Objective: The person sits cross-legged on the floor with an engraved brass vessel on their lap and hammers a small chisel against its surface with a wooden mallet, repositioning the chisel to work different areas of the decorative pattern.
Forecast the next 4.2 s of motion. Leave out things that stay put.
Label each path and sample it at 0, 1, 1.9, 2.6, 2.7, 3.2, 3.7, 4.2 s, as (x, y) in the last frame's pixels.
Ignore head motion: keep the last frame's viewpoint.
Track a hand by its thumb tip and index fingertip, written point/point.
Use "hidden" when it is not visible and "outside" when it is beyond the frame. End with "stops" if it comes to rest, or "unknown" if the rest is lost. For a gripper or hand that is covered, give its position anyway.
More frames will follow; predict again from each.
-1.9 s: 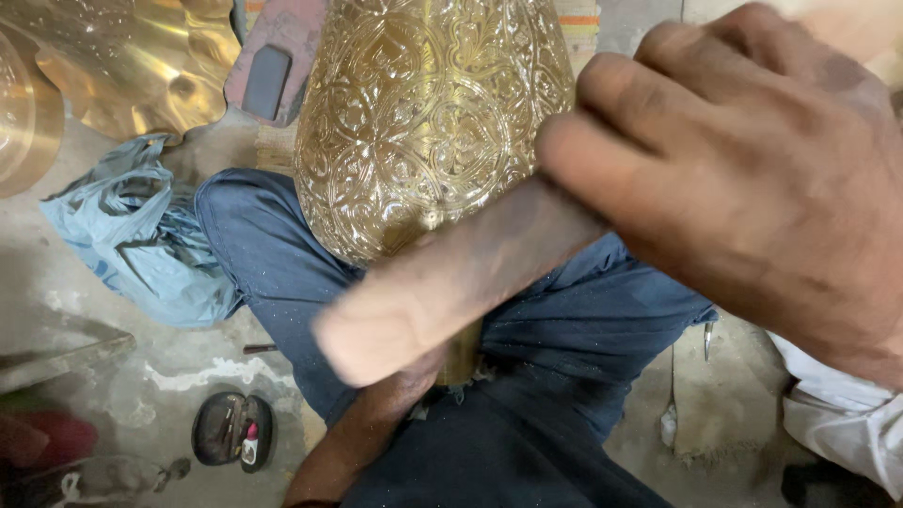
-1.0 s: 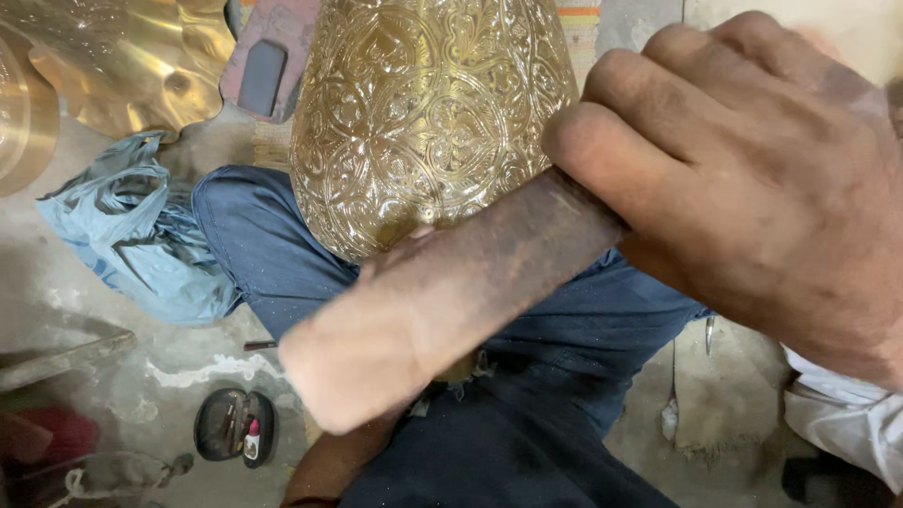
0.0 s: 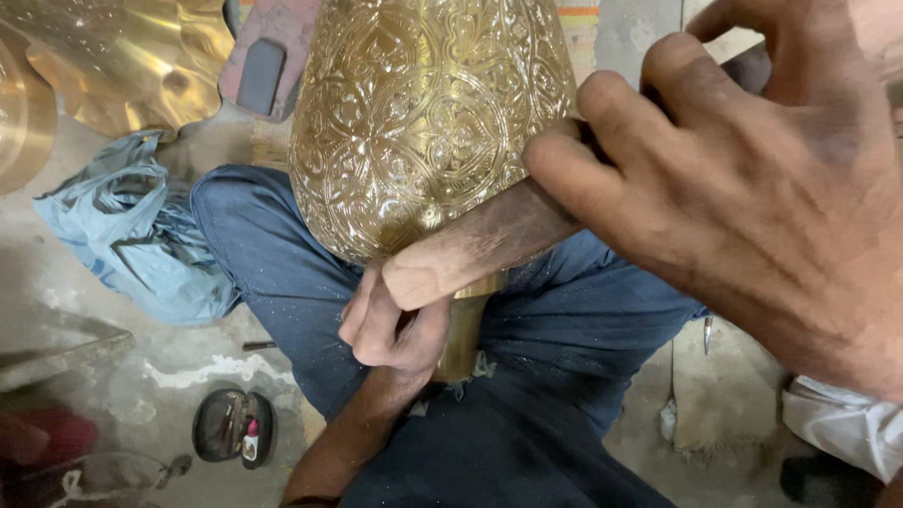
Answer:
engraved brass vessel: (432, 130) (432, 130) (432, 130) (432, 130) (432, 130) (432, 130) (432, 130) (452, 129)
wooden mallet stick: (593, 181) (590, 190) (641, 258) (636, 240) (683, 259) (721, 260) (641, 182) (625, 179)
small metal chisel: hidden (498, 226) (503, 251) (496, 250) (505, 249) (506, 247) (238, 64) hidden
left hand: (424, 280)/(407, 277) (481, 252)/(493, 215) (480, 270)/(507, 230) (481, 274)/(507, 233) (484, 272)/(508, 229) (483, 269)/(504, 227) (261, 49)/(271, 64) (322, 109)/(342, 87)
right hand: (625, 163)/(600, 143) (588, 218)/(615, 172) (628, 199)/(653, 205) (635, 198)/(663, 204) (644, 191)/(675, 197) (639, 211)/(666, 204) (643, 151)/(621, 182) (613, 158)/(586, 154)

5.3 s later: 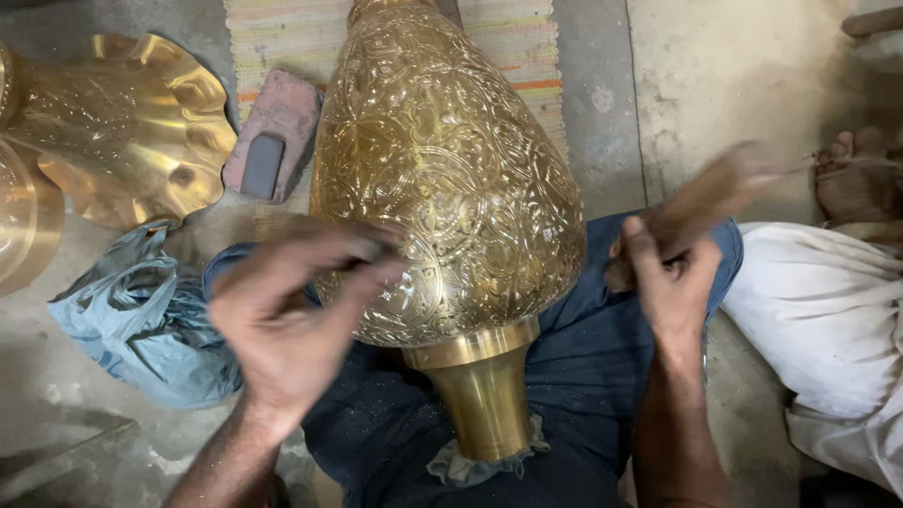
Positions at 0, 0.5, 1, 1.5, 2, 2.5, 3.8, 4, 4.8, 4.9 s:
wooden mallet stick: (684, 219) (599, 235) (630, 240) (635, 249) (646, 245) (653, 231) (645, 236) (682, 239) (625, 242) (656, 234)
small metal chisel: (367, 253) (482, 256) (489, 269) (485, 270) (481, 266) (482, 255) (493, 258) (495, 264) (481, 264) (494, 256)
left hand: (383, 258)/(370, 240) (480, 289)/(487, 248) (479, 290)/(489, 256) (481, 291)/(492, 254) (481, 288)/(489, 254) (475, 285)/(484, 248) (482, 288)/(493, 247) (481, 296)/(496, 256) (486, 288)/(494, 252) (480, 288)/(491, 248)
right hand: (629, 231)/(630, 238) (596, 255)/(607, 198) (636, 241)/(640, 214) (641, 262)/(655, 222) (648, 253)/(657, 222) (635, 258)/(652, 212) (648, 244)/(661, 214) (634, 233)/(669, 217) (636, 251)/(648, 216) (628, 250)/(654, 221)

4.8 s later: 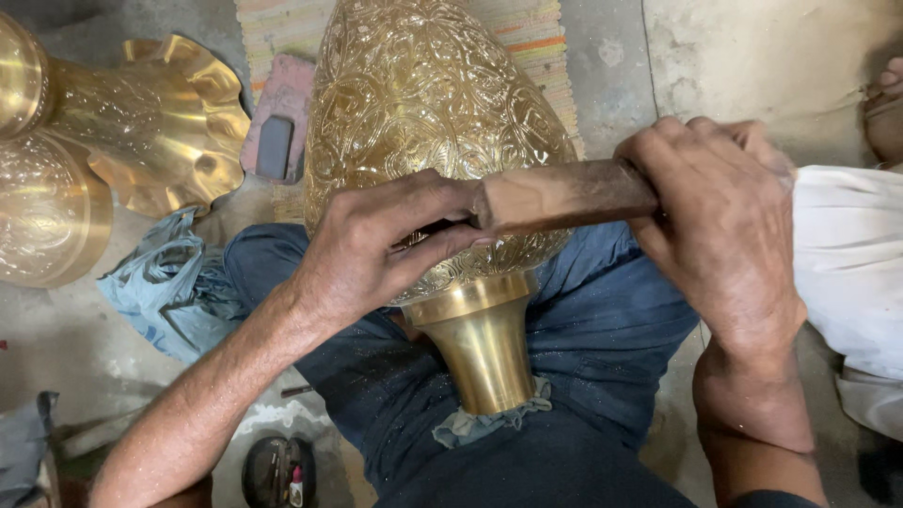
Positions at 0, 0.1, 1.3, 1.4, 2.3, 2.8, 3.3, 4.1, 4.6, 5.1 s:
wooden mallet stick: (621, 188) (652, 176) (626, 193) (638, 176) (619, 193) (624, 189) (637, 187) (623, 187) (620, 189) (639, 172)
small metal chisel: (470, 220) (482, 211) (463, 217) (478, 211) (465, 218) (473, 217) (479, 212) (465, 211) (461, 216) (479, 205)
right hand: (635, 198)/(641, 156) (625, 197)/(647, 160) (627, 205)/(637, 168) (633, 211)/(642, 167) (625, 200)/(636, 159) (622, 193)/(625, 152) (617, 188)/(638, 155) (622, 193)/(635, 160) (633, 199)/(635, 152) (619, 195)/(643, 160)

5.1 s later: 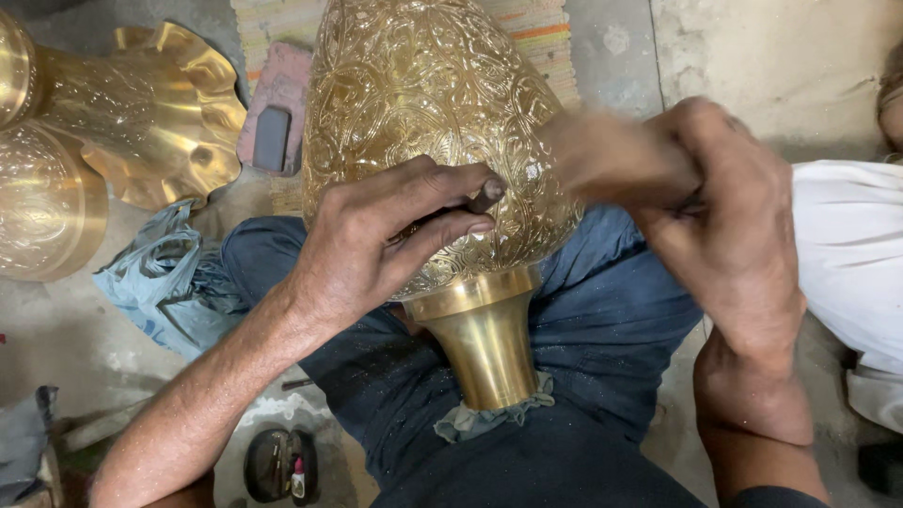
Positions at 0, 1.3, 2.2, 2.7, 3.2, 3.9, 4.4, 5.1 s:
wooden mallet stick: (649, 164) (634, 167) (637, 181) (624, 180) (625, 170) (621, 175) (651, 161) (624, 170)
right hand: (628, 188)/(653, 152) (622, 173)/(649, 144) (636, 194)/(650, 153) (637, 186)/(646, 152) (627, 163)/(637, 136) (633, 164)/(635, 142) (626, 184)/(645, 149) (626, 190)/(636, 151)

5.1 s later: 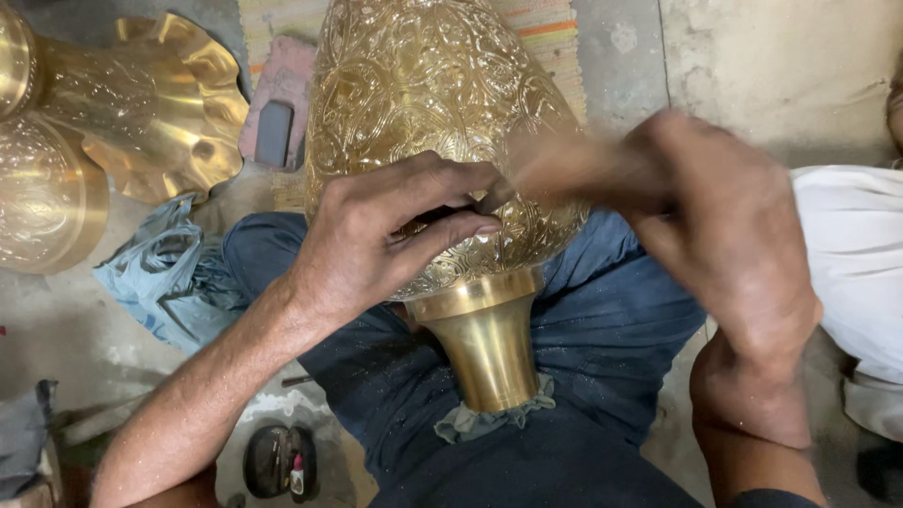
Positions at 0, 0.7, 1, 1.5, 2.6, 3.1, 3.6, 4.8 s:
wooden mallet stick: (632, 172) (609, 155) (609, 159) (683, 138) (648, 149) (640, 158) (648, 159) (645, 151)
small metal chisel: (490, 198) (463, 178) (487, 195) (493, 196) (488, 194) (487, 196) (497, 195) (489, 191)
left hand: (478, 234)/(482, 190) (467, 210)/(470, 168) (481, 227)/(482, 180) (482, 232)/(489, 182) (479, 228)/(482, 184) (476, 229)/(480, 192) (482, 230)/(491, 181) (480, 225)/(484, 175)
right hand: (634, 192)/(645, 153) (624, 183)/(635, 143) (614, 186)/(624, 142) (623, 148)/(661, 121) (624, 173)/(650, 142) (628, 183)/(645, 147) (622, 156)/(660, 134) (631, 171)/(649, 137)

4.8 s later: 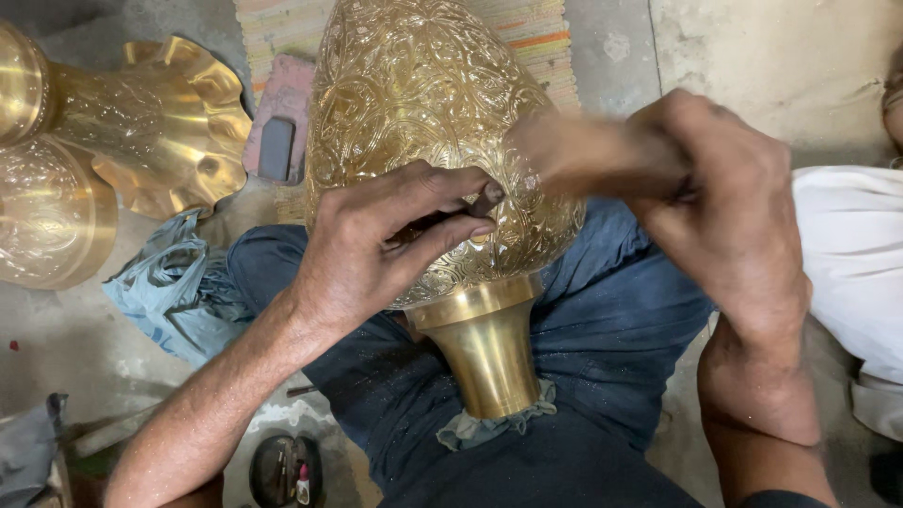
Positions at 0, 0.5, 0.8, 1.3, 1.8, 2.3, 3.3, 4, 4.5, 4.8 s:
engraved brass vessel: (444, 154) (444, 154) (438, 169) (426, 173) (356, 191) stops
wooden mallet stick: (635, 158) (645, 66) (588, 103) (609, 120) (629, 61) (484, 83) (483, 119) (477, 133) (468, 113) (483, 117)
small metal chisel: (484, 200) (219, 173) (305, 198) (305, 168) (357, 259) (395, 272) (406, 305) (402, 307) (407, 270) (406, 294)
left hand: (476, 234)/(478, 186) (239, 178)/(241, 167) (312, 197)/(323, 191) (316, 160)/(325, 142) (371, 242)/(350, 246) (426, 232)/(382, 224) (428, 259)/(395, 256) (428, 255)/(392, 254) (433, 252)/(396, 256) (431, 256)/(398, 257)
right hand: (622, 178)/(638, 145) (582, 77)/(598, 84) (546, 88)/(544, 93) (580, 104)/(596, 110) (568, 70)/(596, 63) (497, 106)/(443, 63) (515, 95)/(450, 60) (497, 111)/(451, 61) (511, 92)/(462, 57) (500, 98)/(466, 72)

